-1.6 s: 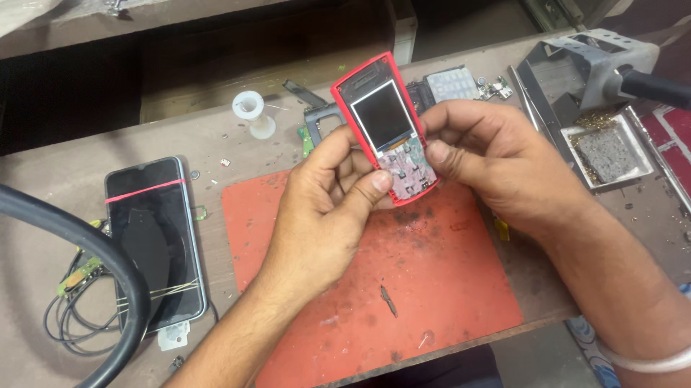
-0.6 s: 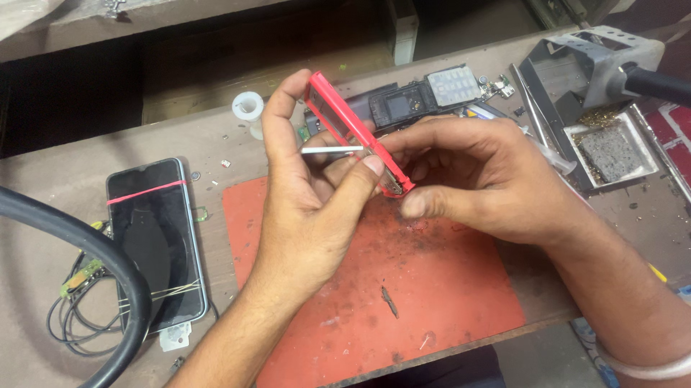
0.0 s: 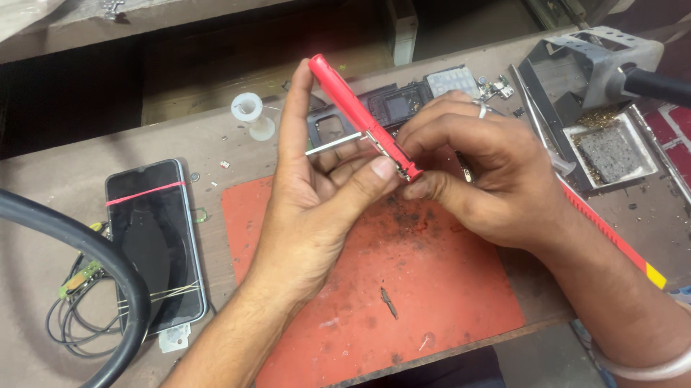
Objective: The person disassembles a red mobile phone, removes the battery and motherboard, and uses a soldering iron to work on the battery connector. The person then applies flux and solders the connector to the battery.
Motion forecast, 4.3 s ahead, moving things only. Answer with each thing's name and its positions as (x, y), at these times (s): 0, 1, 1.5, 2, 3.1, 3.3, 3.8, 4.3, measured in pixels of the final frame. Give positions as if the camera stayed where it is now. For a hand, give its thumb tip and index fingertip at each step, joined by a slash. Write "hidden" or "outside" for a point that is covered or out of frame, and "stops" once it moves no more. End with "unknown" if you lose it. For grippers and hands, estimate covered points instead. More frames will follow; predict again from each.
red phone housing: (364, 119) (367, 110) (360, 118) (373, 115) (392, 104) (388, 108) (363, 141) (380, 163)
phone motherboard with attached screen: (369, 145) (367, 147) (361, 150) (363, 163) (377, 149) (374, 153) (376, 168) (387, 182)
small black plastic cover plate: hidden hidden hidden hidden (360, 91) (359, 89) (346, 108) (368, 126)
left hand: (384, 166)/(301, 65) (384, 179)/(267, 73) (357, 166)/(270, 79) (359, 176)/(293, 89) (340, 155)/(330, 102) (351, 150)/(310, 96) (370, 165)/(317, 94) (365, 161)/(338, 96)
right hand: (401, 191)/(404, 163) (400, 174)/(410, 142) (407, 174)/(412, 145) (436, 133)/(435, 105) (420, 159)/(435, 120) (416, 171)/(415, 101) (412, 207)/(385, 118) (400, 174)/(395, 130)

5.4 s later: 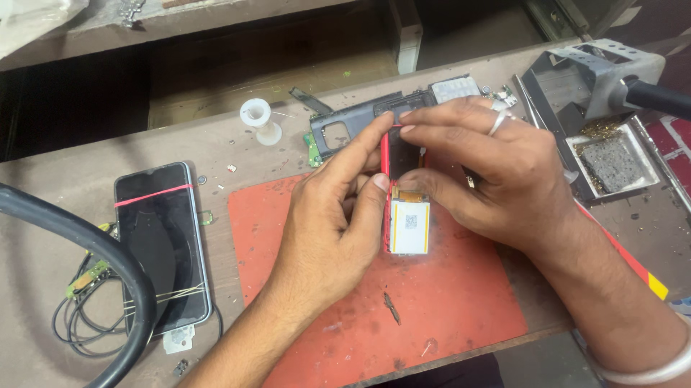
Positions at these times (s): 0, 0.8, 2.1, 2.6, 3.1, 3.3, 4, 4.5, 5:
red phone housing: (397, 185) (408, 196) (386, 203) stops
phone motherboard with attached screen: (409, 222) (409, 232) (388, 236) (387, 238) (388, 238) (388, 236) (392, 229) stops
small black plastic cover plate: (403, 156) (414, 139) (444, 101) (444, 100) (424, 99) (421, 107) stops
curved metal tweezers: hidden hidden (486, 178) (486, 178) (486, 178) (486, 178) (486, 178) (463, 164) (443, 145)
left hand: (380, 181)/(387, 115) (382, 189)/(392, 129) (363, 184)/(369, 147) (361, 185)/(370, 149) (363, 184)/(371, 149) (360, 183)/(369, 146) (360, 181)/(359, 144) stops
right hand: (397, 178)/(407, 131) (440, 142)/(432, 122) (472, 91)/(472, 83) (478, 98)/(461, 88) (464, 118)/(451, 100) (465, 99)/(458, 94) (529, 105)/(527, 106) (472, 160)/(486, 156) (460, 149)/(446, 138)

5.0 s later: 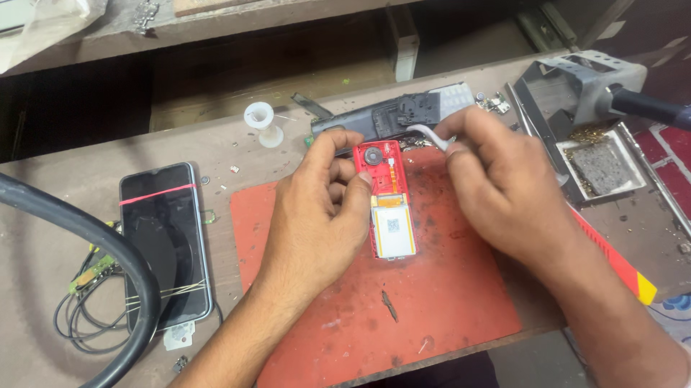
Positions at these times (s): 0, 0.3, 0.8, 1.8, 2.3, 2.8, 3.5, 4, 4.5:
curved metal tweezers: (443, 143) (439, 164) (422, 165) (437, 138) (439, 138) (448, 163) (448, 167) (448, 167) (456, 167)
left hand: (361, 179)/(361, 143) (364, 178)/(364, 143) (370, 178)/(367, 143) (371, 175)/(366, 141) (370, 181)/(369, 141) (371, 182)/(372, 136) (373, 185)/(376, 136) (374, 186)/(380, 135) (379, 185)/(384, 135)
right hand: (458, 148)/(445, 137) (423, 164)/(426, 140) (418, 167)/(421, 147) (444, 147)/(440, 149) (441, 147)/(444, 131) (426, 154)/(432, 134) (427, 164)/(434, 140) (424, 159)/(435, 146) (430, 160)/(434, 148)

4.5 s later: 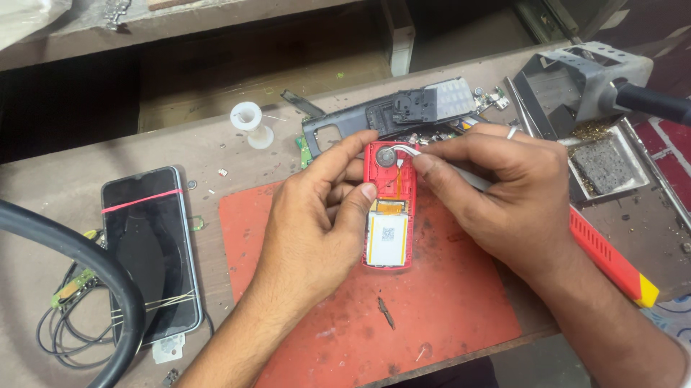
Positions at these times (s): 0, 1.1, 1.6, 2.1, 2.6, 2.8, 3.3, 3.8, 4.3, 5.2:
red phone housing: (389, 204) (382, 182) (370, 173) (371, 173) (368, 169) (368, 168) (361, 181) (262, 93) (260, 155) (257, 154)
phone motherboard with attached screen: (388, 233) (391, 210) (391, 199) (408, 192) (410, 180) (424, 163) (452, 132) (465, 115) (456, 119) (449, 125)
curved metal tweezers: (451, 169) (450, 189) (443, 198) (445, 198) (453, 180) (471, 165) (501, 137) (515, 120) (504, 133) (497, 138)
left hand: (371, 189)/(376, 136) (361, 173)/(352, 119) (363, 169)/(343, 110) (365, 169)/(344, 110) (355, 164)/(332, 108) (348, 161)/(330, 104) (335, 166)/(325, 118) (245, 115)/(172, 11) (240, 172)/(207, 131) (242, 135)/(224, 71)
right hand: (424, 162)/(428, 149) (414, 203)/(424, 175) (397, 231)/(401, 179) (421, 215)/(402, 168) (444, 185)/(432, 173) (452, 170)/(443, 162) (479, 140)/(472, 134) (493, 127)/(486, 125) (484, 128)/(477, 128) (479, 135)/(473, 129)

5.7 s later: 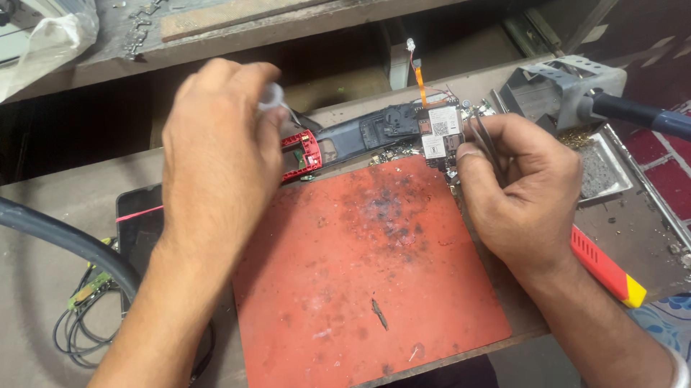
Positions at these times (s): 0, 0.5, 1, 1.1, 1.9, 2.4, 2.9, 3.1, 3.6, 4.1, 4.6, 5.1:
phone motherboard with attached screen: (441, 136) (440, 133) (438, 131) (439, 131) (389, 185) (383, 176) (387, 169) (393, 163) (396, 165) (395, 168) (410, 173) (406, 178)
curved metal tweezers: (486, 148) (485, 144) (481, 143) (481, 143) (441, 172) (436, 190) (441, 182) (452, 167) (459, 158) (454, 157) stops
white plastic solder wire spool: (272, 102) (322, 92) (332, 96) (331, 96) (322, 98) stops
left hand: (277, 109)/(269, 75) (323, 93)/(320, 58) (334, 105)/(325, 60) (330, 105)/(320, 56) (365, 178)/(368, 165) (360, 176)/(362, 156) (370, 184)/(360, 155) (367, 182)/(358, 165) (358, 177)/(348, 150) (352, 168)/(343, 141) (348, 176)/(333, 131) (372, 204)/(368, 153)
right hand: (468, 142)/(462, 139) (468, 141)/(462, 139) (467, 140)/(458, 140) (467, 139)/(459, 139) (421, 180)/(410, 161) (388, 211)/(401, 160) (405, 202)/(402, 162) (423, 171)/(418, 157) (434, 162)/(429, 164) (430, 165)/(423, 162) (438, 175)/(427, 161) (434, 177)/(421, 163)

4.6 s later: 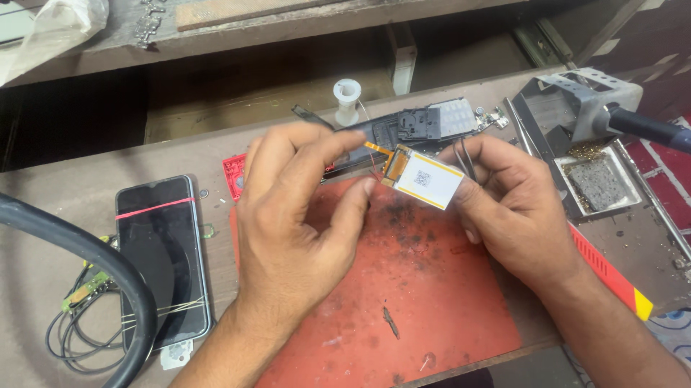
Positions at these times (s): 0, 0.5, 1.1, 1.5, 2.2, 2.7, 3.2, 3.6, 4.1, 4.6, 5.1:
phone motherboard with attached screen: (422, 179) (421, 185) (423, 185) (417, 201) (414, 198) (405, 186) (410, 186) (406, 193) (407, 193) (408, 194) (390, 189)
curved metal tweezers: (464, 161) (463, 163) (465, 164) (457, 174) (459, 168) (479, 171) (480, 173) (470, 182) (465, 185) (466, 186) (452, 182)
left hand: (366, 181)/(355, 135) (388, 211)/(386, 159) (394, 212)/(389, 162) (419, 242)/(422, 168) (400, 217)/(408, 172) (399, 216)/(390, 155) (391, 216)/(389, 161) (390, 219)/(389, 174) (390, 225)/(391, 179) (392, 224)/(395, 180) (383, 217)/(375, 174)
right hand: (451, 183)/(439, 168) (447, 185)/(433, 170) (452, 186)/(436, 168) (447, 195)/(432, 175) (443, 185)/(432, 179) (458, 184)/(440, 164) (445, 191)/(440, 165) (441, 187)/(445, 162) (441, 177)/(443, 167) (441, 174)/(442, 169) (464, 171)/(473, 179)

